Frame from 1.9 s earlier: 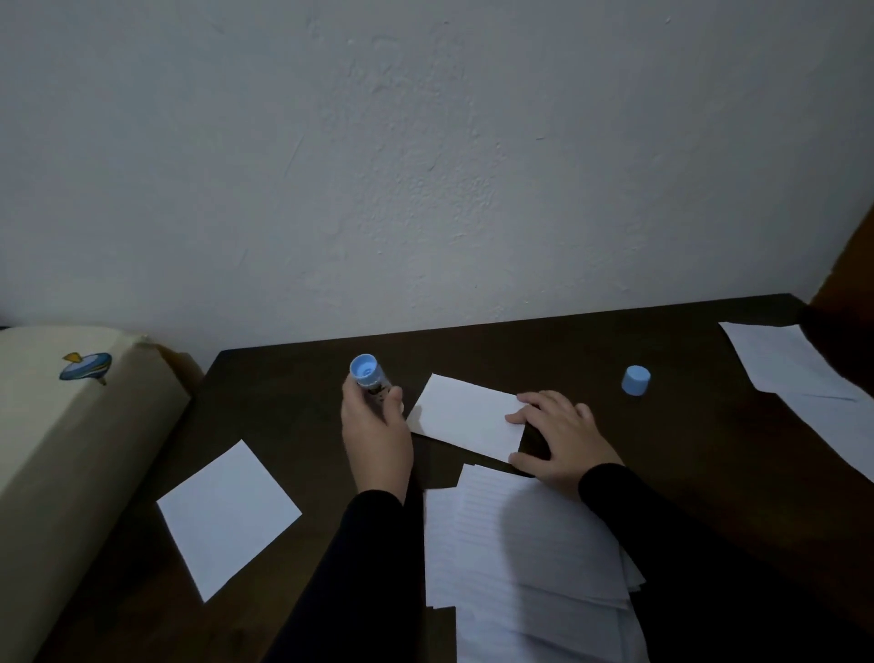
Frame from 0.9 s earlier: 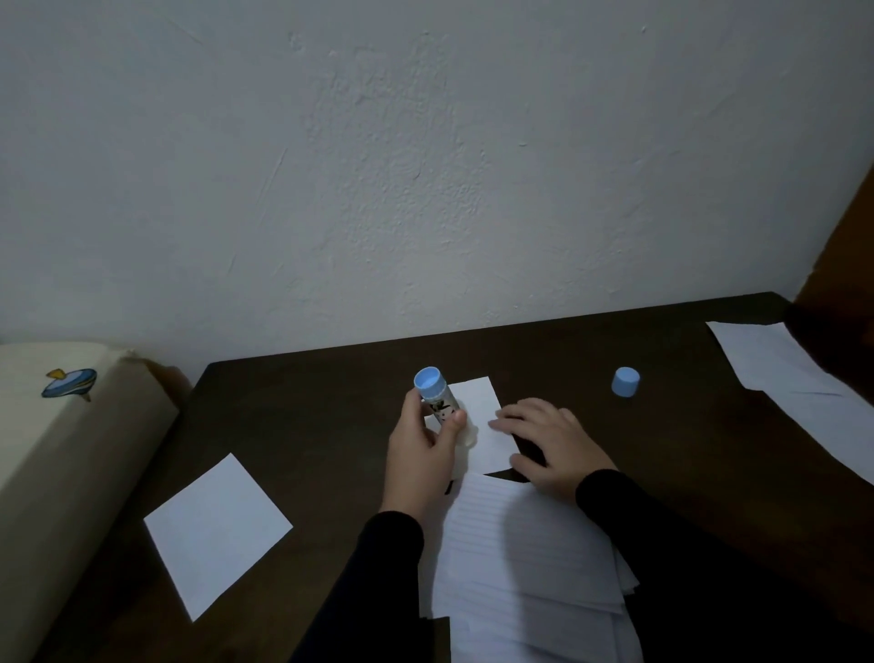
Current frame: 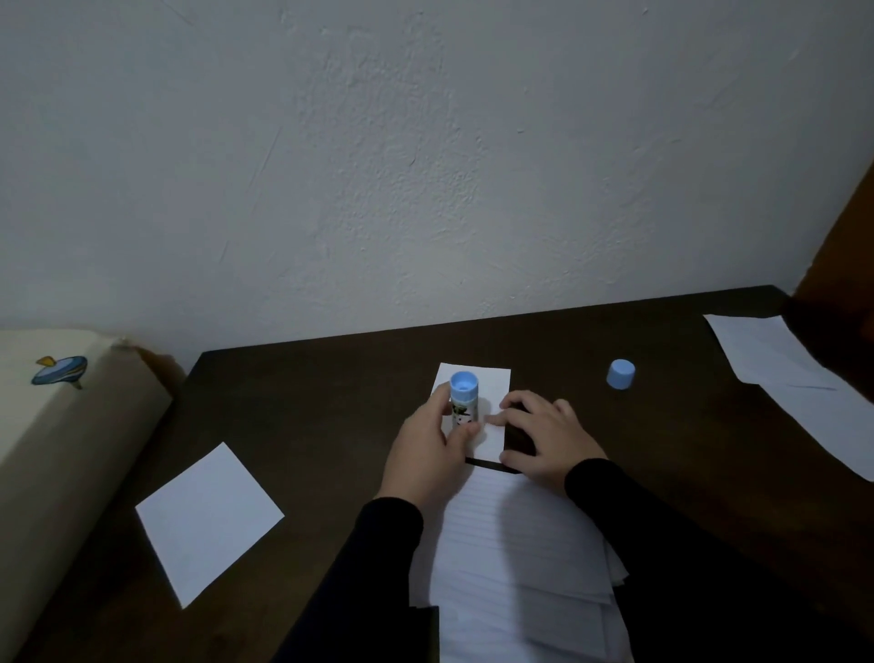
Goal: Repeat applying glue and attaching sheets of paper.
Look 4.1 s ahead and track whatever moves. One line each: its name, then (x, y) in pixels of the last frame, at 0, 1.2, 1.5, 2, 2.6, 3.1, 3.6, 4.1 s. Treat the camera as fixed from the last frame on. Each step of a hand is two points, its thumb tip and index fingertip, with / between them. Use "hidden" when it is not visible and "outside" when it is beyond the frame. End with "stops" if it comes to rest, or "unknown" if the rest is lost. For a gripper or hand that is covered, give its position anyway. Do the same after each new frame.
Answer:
glue stick with blue base: (464, 406) (399, 394) (400, 392) (426, 390) (484, 411) (442, 404) (408, 401) (363, 376)
white paper sheet: (470, 413) (467, 404) (478, 395) (463, 431) (452, 429) (452, 429) (452, 429) (453, 413)
left hand: (476, 420)/(481, 399) (415, 398)/(400, 381) (416, 395)/(401, 379) (444, 398)/(435, 379) (500, 422)/(491, 403) (452, 417)/(445, 390) (416, 416)/(407, 400) (383, 378)/(353, 362)
right hand: (499, 449)/(486, 415) (502, 430)/(494, 396) (497, 432)/(490, 410) (500, 448)/(482, 420) (504, 454)/(486, 427) (506, 454)/(487, 410) (505, 453)/(487, 411) (496, 431)/(487, 408)

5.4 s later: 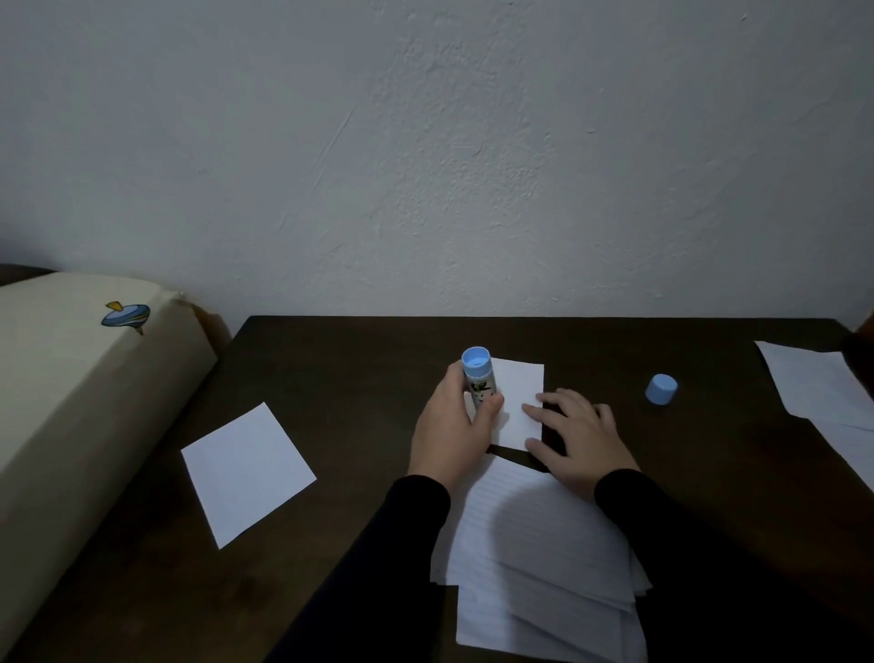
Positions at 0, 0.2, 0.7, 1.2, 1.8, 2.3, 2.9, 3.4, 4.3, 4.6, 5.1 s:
glue stick with blue base: (481, 383) (506, 396) (495, 403) (453, 393) (433, 377) (434, 390) (440, 393) stops
white paper sheet: (504, 403) (501, 408) (501, 408) (501, 408) (518, 403) (522, 403) (528, 401) (597, 424) (581, 421) (572, 431) (572, 431)
white lined paper sheet: (852, 451) (852, 451) (852, 451) (852, 451) (852, 451) (852, 451) (852, 451) (852, 451) (766, 460) (748, 461) (695, 477)
left hand: (500, 392)/(484, 369) (524, 409)/(513, 392) (509, 418)/(505, 388) (464, 407)/(459, 381) (446, 391)/(427, 365) (456, 399)/(441, 395) (461, 409)/(431, 387) (557, 429)/(540, 401) (547, 428)/(537, 416) (535, 421)/(528, 417) (534, 433)/(525, 402)
right hand: (525, 433)/(520, 398) (525, 442)/(516, 408) (525, 443)/(517, 409) (526, 441)/(518, 406) (537, 422)/(532, 401) (523, 435)/(535, 404) (500, 486)/(534, 409) (588, 453)/(600, 421) (816, 482)/(867, 468) (827, 482)/outside (833, 491)/(846, 465)

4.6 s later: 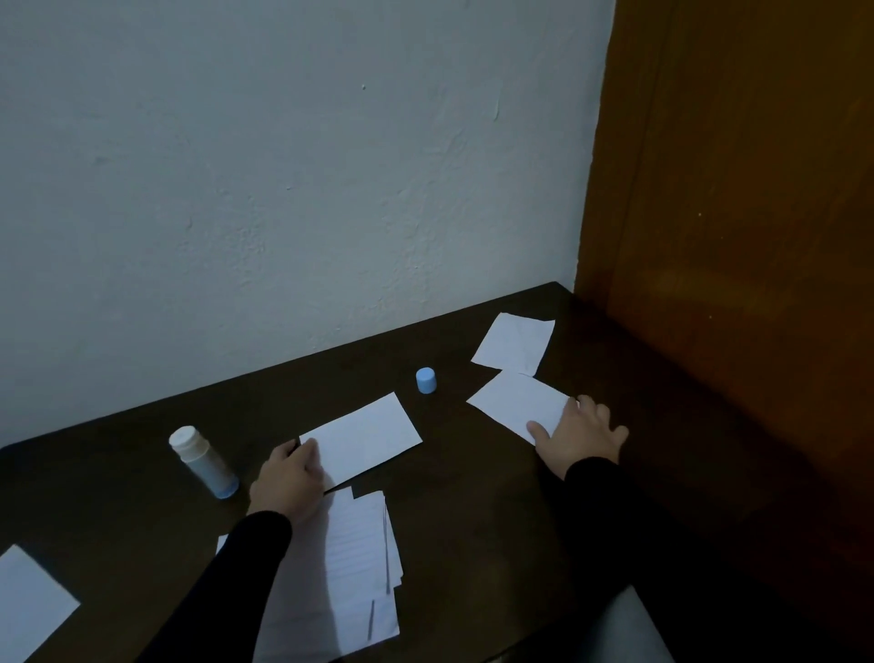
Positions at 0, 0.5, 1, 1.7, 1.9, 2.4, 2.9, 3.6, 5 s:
white lined paper sheet: (530, 410) (497, 438) (485, 450) (422, 376) (390, 401) (361, 445) stops
left hand: (315, 452)/(318, 448) (315, 463)/(310, 436) (313, 462)/(311, 438) (304, 466)/(307, 445) (292, 454)/(299, 440) (297, 464)/(300, 452) (307, 464)/(302, 446) (317, 457)/(316, 445) (345, 456)/(310, 428)
right hand: (535, 415)/(571, 396) (536, 421)/(544, 398) (513, 421)/(522, 409) (451, 349)/(459, 323) (421, 373)/(424, 343) (396, 420)/(391, 404) (393, 424)/(389, 404) (345, 448)/(341, 426) (370, 450)/(385, 408)

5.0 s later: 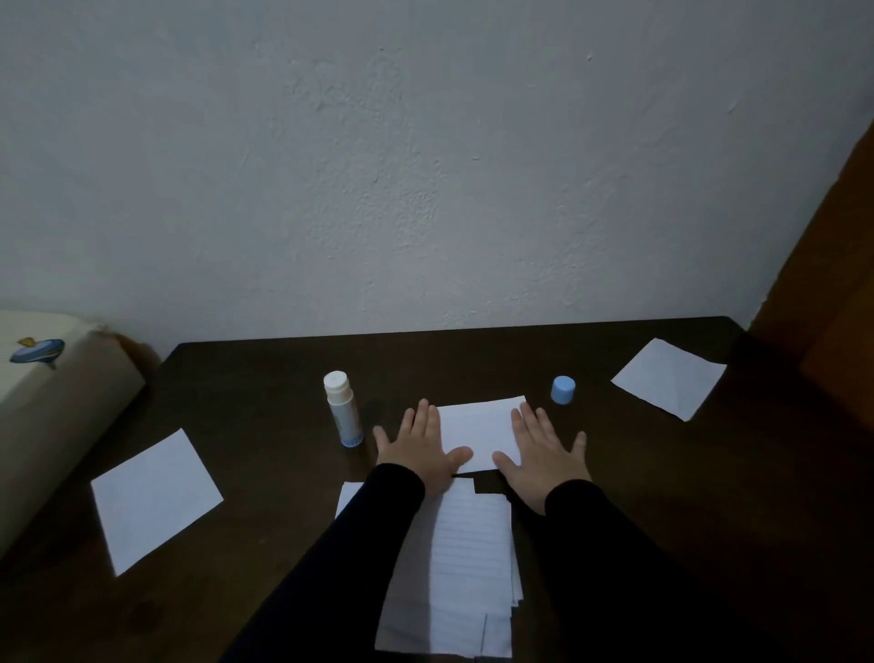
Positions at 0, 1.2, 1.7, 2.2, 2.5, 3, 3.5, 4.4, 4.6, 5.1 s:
glue stick with blue base: (344, 409) (344, 409) (344, 409) (331, 416) (334, 464) (327, 485) (270, 474) (171, 439) (239, 422) (322, 413)
white lined paper sheet: (478, 436) (478, 436) (478, 436) (469, 433) (467, 408) (434, 531) (408, 541) (413, 527) stops
white paper sheet: (154, 498) (154, 498) (154, 498) (154, 498) (154, 498) (154, 498) (154, 498) (274, 437) (334, 414) (397, 411)
left hand: (468, 444)/(435, 404) (448, 446)/(425, 409) (357, 441)/(333, 434) (345, 424)/(334, 413) (381, 523)/(330, 470) (367, 527)/(325, 502) (296, 487)/(272, 477) (181, 440)/(173, 436) (250, 423)/(238, 411) (330, 412)/(322, 398)
right hand: (494, 446)/(514, 406) (487, 445)/(519, 397) (486, 444)/(516, 403) (492, 439)/(506, 401) (488, 430)/(492, 393) (460, 531)/(475, 468) (399, 520)/(392, 479) (269, 471)/(300, 455) (338, 442)/(357, 422) (413, 437)/(429, 415)

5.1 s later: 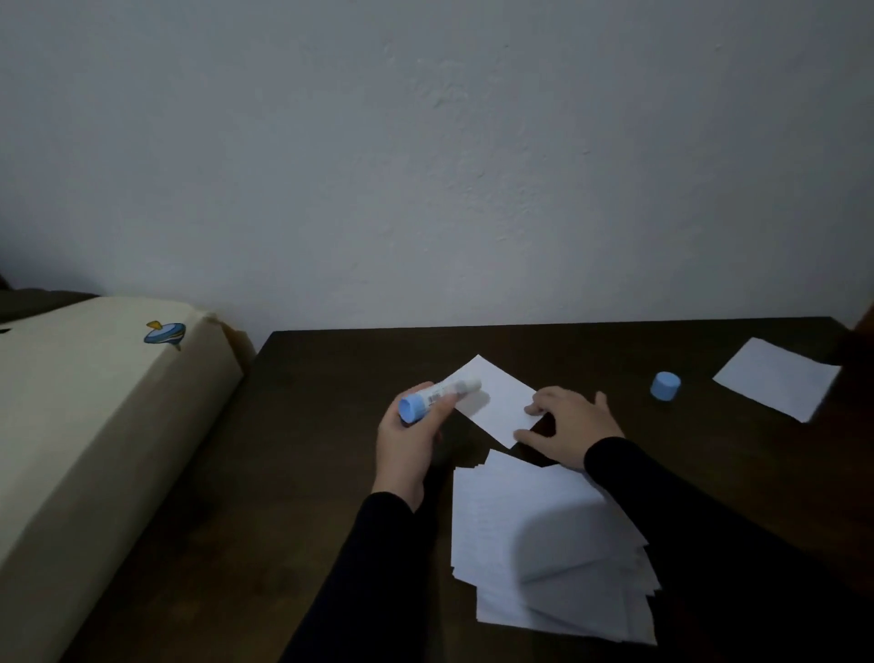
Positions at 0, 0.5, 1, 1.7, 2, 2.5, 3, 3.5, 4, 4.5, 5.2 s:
glue stick with blue base: (440, 398) (475, 395) (516, 406) (461, 381) (445, 375) (465, 371) (518, 397) (508, 394) (467, 382) (426, 363) (463, 371)
white paper sheet: (493, 401) (499, 408) (495, 411) (495, 411) (495, 411) (515, 397) (514, 400) (514, 400) (514, 400) (514, 399) (522, 417)
left hand: (452, 397)/(437, 384) (494, 393)/(477, 387) (529, 424)/(522, 390) (473, 399)/(464, 360) (455, 392)/(442, 355) (484, 387)/(465, 354) (530, 415)/(528, 392) (518, 410)/(518, 377) (477, 395)/(464, 358) (444, 372)/(414, 342) (484, 383)/(460, 353)
right hand: (515, 426)/(525, 406) (525, 441)/(534, 416) (527, 450)/(529, 413) (527, 450)/(526, 415) (527, 449)/(527, 415) (546, 416)/(533, 393) (533, 439)/(531, 412) (530, 437)/(530, 411) (528, 436)/(529, 412) (524, 433)/(525, 414) (554, 430)/(534, 399)

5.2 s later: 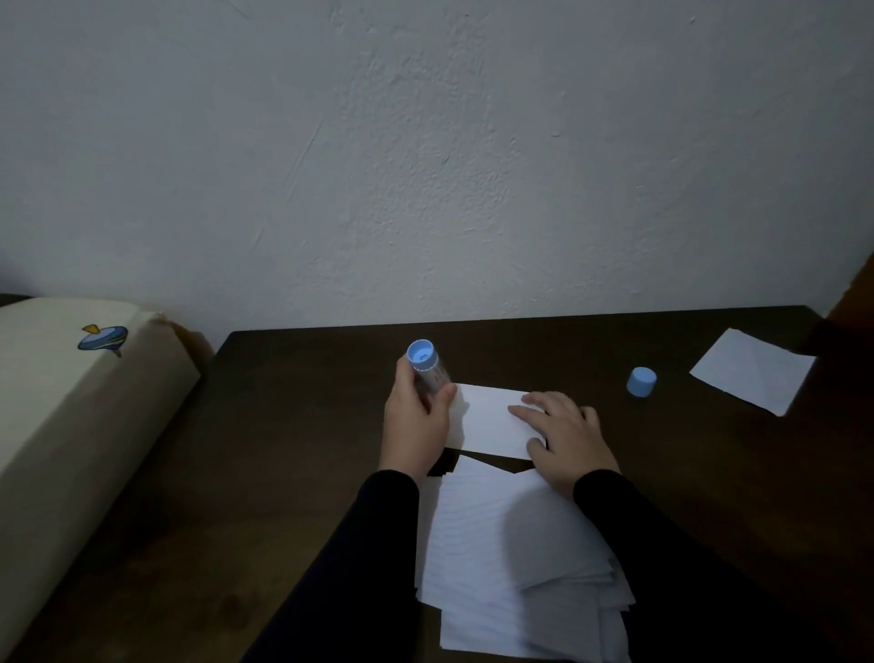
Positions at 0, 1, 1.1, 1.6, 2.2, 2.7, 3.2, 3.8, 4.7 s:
glue stick with blue base: (432, 373) (496, 407) (480, 404) (426, 392) (386, 361) (483, 395) (504, 409) (455, 403) (397, 371)
left hand: (453, 386)/(428, 353) (505, 425)/(508, 396) (494, 422)/(493, 394) (439, 409)/(437, 381) (411, 372)/(382, 347) (503, 408)/(487, 376) (516, 429)/(519, 404) (472, 423)/(468, 382) (416, 378)/(404, 375)
right hand: (529, 432)/(508, 399) (520, 453)/(505, 407) (521, 453)/(505, 404) (522, 452)/(504, 406) (507, 427)/(503, 408) (520, 430)/(511, 399) (521, 443)/(507, 407) (520, 443)/(505, 404) (520, 429)/(519, 398)

